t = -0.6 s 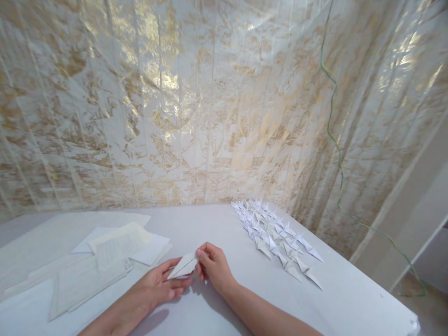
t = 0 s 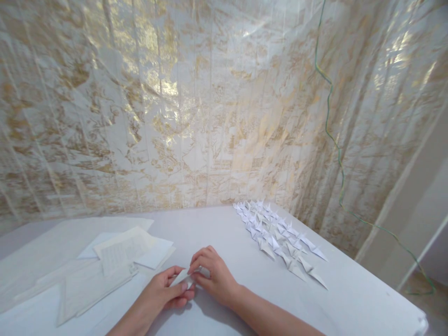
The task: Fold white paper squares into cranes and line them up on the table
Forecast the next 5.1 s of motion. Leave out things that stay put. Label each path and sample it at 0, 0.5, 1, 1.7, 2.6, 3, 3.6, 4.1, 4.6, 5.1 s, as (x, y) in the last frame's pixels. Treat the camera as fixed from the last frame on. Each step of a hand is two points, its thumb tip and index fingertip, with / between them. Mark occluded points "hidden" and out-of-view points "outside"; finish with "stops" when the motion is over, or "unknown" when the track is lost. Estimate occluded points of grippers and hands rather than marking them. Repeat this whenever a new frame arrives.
partly folded white paper crane: (183, 278) (178, 275) (180, 276) (188, 279) (187, 270) (189, 277) (191, 285) (194, 291) (189, 283) (188, 281)
left hand: (194, 281)/(190, 277) (188, 275)/(187, 273) (191, 278)/(188, 276) (190, 277)/(186, 284) (188, 269)/(183, 276) (194, 275)/(187, 281) (196, 274)/(194, 283) (199, 277)/(192, 293) (195, 274)/(186, 288) (191, 271)/(184, 284)
right hand: (193, 275)/(187, 276) (189, 278)/(187, 279) (193, 272)/(189, 275) (187, 273)/(193, 278) (189, 270)/(191, 274) (189, 268)/(193, 271) (186, 274)/(193, 270) (192, 263)/(197, 268) (189, 270)/(195, 272) (192, 269)/(194, 271)

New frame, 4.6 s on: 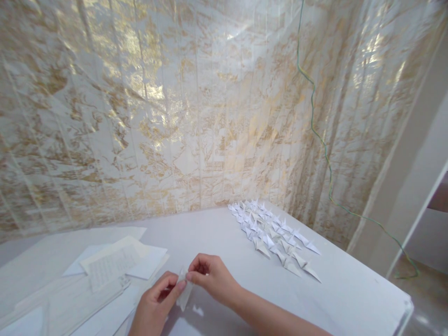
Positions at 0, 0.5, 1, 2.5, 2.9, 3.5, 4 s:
left hand: (189, 281)/(181, 297) (186, 278)/(179, 293) (183, 278)/(175, 294) (183, 279)/(179, 279) (182, 281)/(179, 287) (181, 277)/(178, 284) (186, 277)/(183, 291)
right hand: (184, 278)/(190, 279) (187, 276)/(189, 278) (184, 283)/(189, 280) (182, 278)/(187, 281) (177, 282)/(184, 289) (182, 279)/(186, 287) (185, 273)/(189, 283)

